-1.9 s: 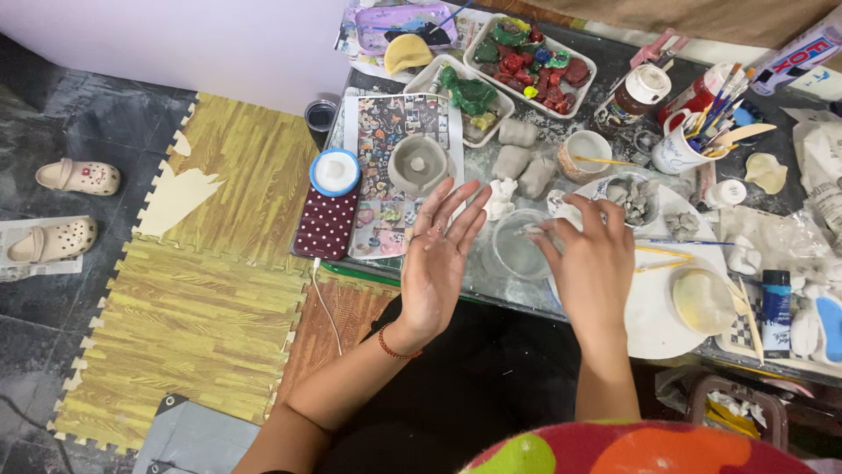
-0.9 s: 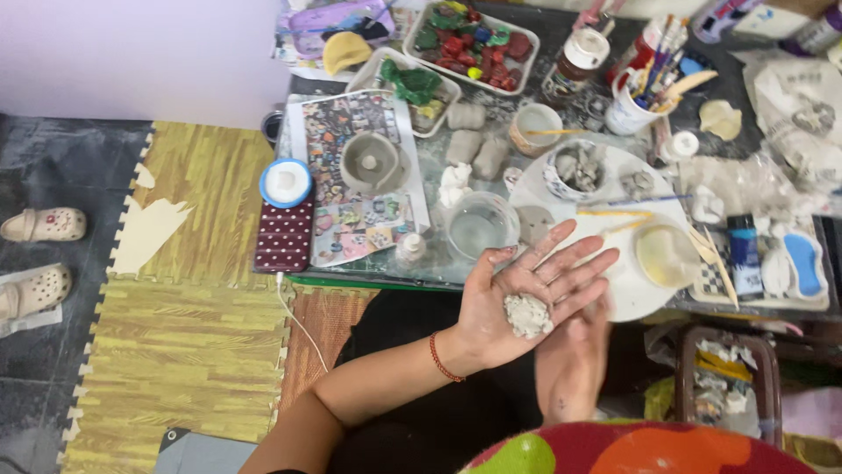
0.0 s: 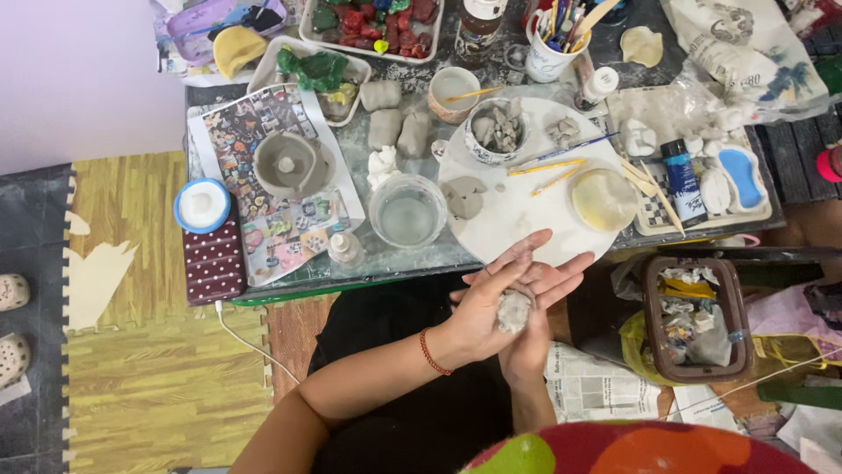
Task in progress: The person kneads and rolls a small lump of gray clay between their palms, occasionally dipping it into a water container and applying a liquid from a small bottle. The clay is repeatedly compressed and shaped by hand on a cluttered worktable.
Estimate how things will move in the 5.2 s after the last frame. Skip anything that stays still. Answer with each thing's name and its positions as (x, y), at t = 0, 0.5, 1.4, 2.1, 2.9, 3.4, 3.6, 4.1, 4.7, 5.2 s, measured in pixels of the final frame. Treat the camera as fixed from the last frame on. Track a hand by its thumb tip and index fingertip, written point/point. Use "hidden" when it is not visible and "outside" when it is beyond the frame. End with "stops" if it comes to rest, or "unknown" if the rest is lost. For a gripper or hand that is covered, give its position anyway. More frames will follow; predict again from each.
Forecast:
small lump of gray clay: (513, 311) (508, 303) (506, 278) (514, 299) (501, 307) (496, 308) (496, 305) (491, 317) (519, 315) (518, 319)
left hand: (519, 262)/(548, 236) (515, 264)/(542, 248) (509, 240)/(528, 223) (526, 248)/(555, 257) (506, 264)/(550, 255) (509, 259)/(544, 249) (509, 256)/(542, 244) (508, 257)/(535, 248) (506, 281)/(561, 283) (499, 282)/(554, 273)
right hand: (539, 300)/(515, 258) (530, 293)/(494, 261) (487, 312)/(498, 280) (500, 318)/(548, 266) (505, 301)/(505, 261) (497, 298)/(497, 264) (502, 299)/(500, 260) (481, 322)/(493, 298) (518, 315)/(514, 281) (520, 323)/(513, 285)

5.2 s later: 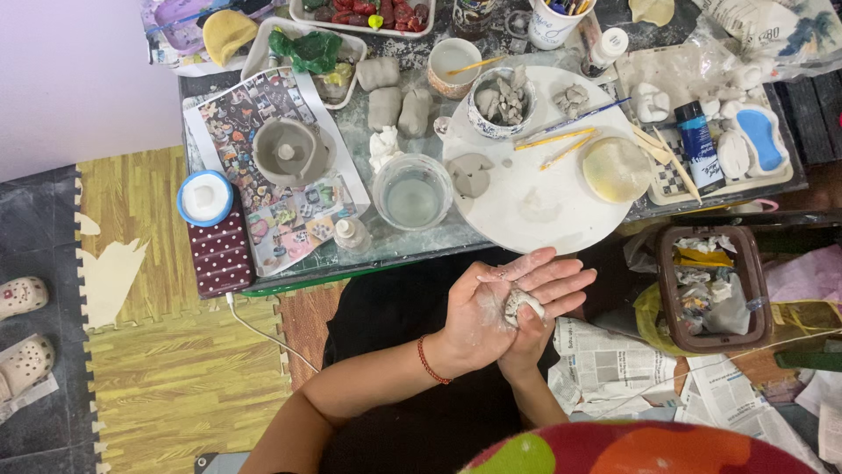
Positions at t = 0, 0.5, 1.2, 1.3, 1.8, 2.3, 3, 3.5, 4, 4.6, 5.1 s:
small lump of gray clay: (522, 307) (522, 315) (500, 318) (503, 314) (514, 305) (522, 295) (522, 302) (525, 309) (506, 287) (505, 307) (500, 320)
left hand: (499, 271)/(556, 258) (534, 294)/(556, 222) (502, 266)/(488, 242) (501, 277)/(487, 257) (528, 279)/(551, 226) (496, 238)/(546, 209) (485, 255)/(545, 219) (529, 278)/(530, 220) (497, 249)/(511, 214) (481, 260)/(498, 227) (497, 250)/(538, 216)
right hand: (525, 310)/(516, 271) (529, 312)/(510, 271) (497, 325)/(506, 248) (499, 340)/(508, 246) (497, 316)/(534, 249) (510, 298)/(530, 249) (513, 299)/(533, 255) (511, 305)/(553, 239) (501, 287)/(534, 240) (535, 289)/(490, 241) (494, 326)/(480, 256)

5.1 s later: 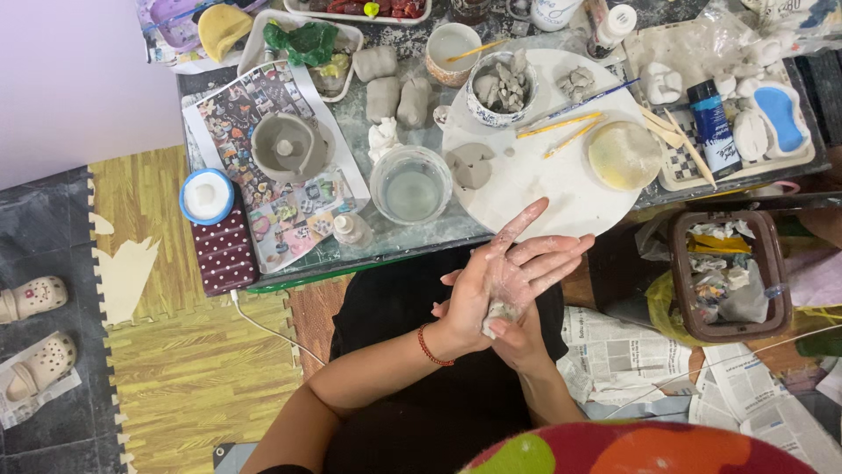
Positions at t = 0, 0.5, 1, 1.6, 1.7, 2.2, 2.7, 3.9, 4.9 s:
small lump of gray clay: (499, 317) (495, 305) (502, 307) (499, 305) (503, 294) (534, 269) (545, 276) (546, 276) (552, 293)
left hand: (495, 245)/(538, 208) (503, 239)/(517, 184) (498, 248)/(511, 199) (490, 241)/(529, 204) (489, 243)/(535, 208) (491, 252)/(558, 214) (504, 247)/(568, 219) (541, 272)/(563, 236) (548, 288)/(558, 279)
right hand: (492, 324)/(479, 251) (498, 304)/(529, 253) (492, 310)/(488, 296) (513, 294)/(501, 290) (520, 284)/(510, 283) (521, 275)/(527, 253) (540, 273)/(532, 267) (553, 293)/(528, 270) (571, 301)/(538, 277)

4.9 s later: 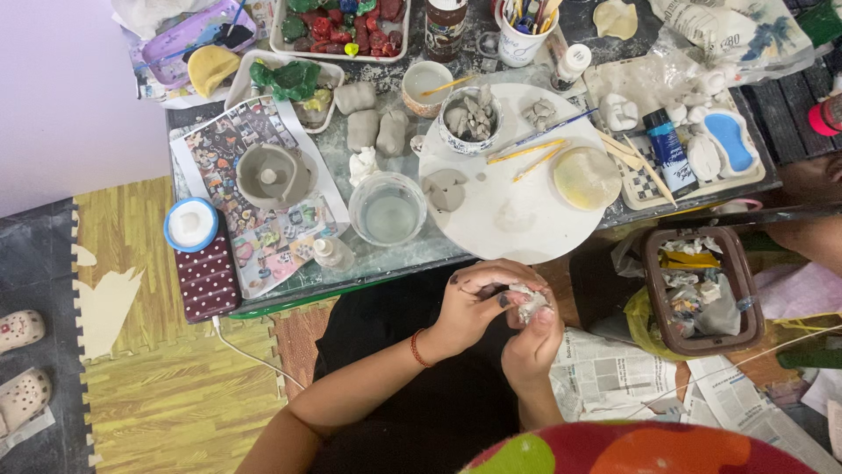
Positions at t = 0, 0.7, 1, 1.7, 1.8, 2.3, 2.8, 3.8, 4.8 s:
small lump of gray clay: (529, 303) (543, 274) (560, 264) (564, 274) (565, 276) (535, 288) (515, 296) (503, 295) (504, 287)
left hand: (524, 298)/(533, 289) (529, 296)/(536, 259) (530, 300)/(545, 265) (517, 297)/(531, 248) (512, 287)/(524, 237) (490, 264)/(523, 229) (512, 250)/(546, 234) (507, 252)/(561, 268) (496, 242)/(537, 226)
right hand: (546, 310)/(516, 290) (576, 285)/(533, 261) (546, 272)/(548, 249) (585, 275)/(553, 275) (581, 280)/(549, 281) (524, 284)/(524, 277) (503, 312)/(582, 263) (508, 295)/(515, 256) (507, 280)/(508, 253)

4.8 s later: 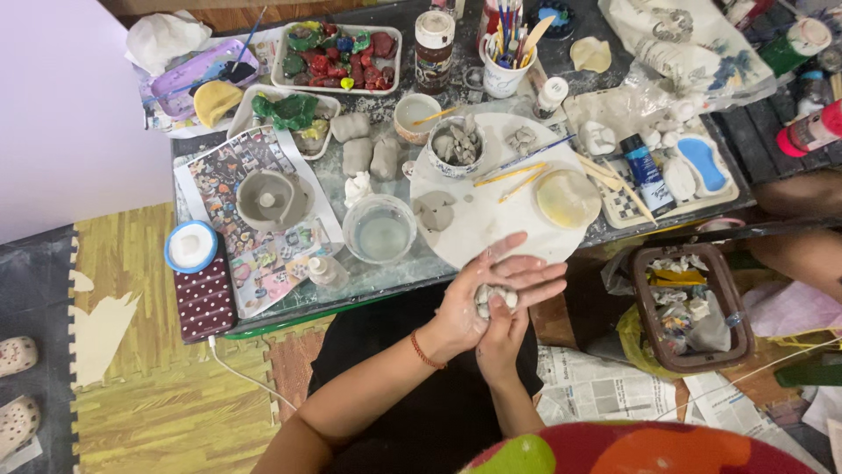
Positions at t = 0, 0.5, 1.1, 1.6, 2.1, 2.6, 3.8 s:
small lump of gray clay: (495, 299) (490, 273) (514, 286) (486, 273) (470, 278) (499, 282) (493, 291)
left hand: (486, 255)/(524, 239) (488, 218)/(518, 189) (517, 247)/(551, 229) (491, 240)/(499, 206) (476, 226)/(513, 204) (503, 253)/(541, 232) (500, 261)/(535, 231)
right hand: (498, 293)/(498, 267) (516, 277)/(493, 231) (503, 281)/(496, 259) (477, 275)/(478, 242) (480, 277)/(473, 238) (487, 286)/(504, 260) (479, 302)/(512, 256)

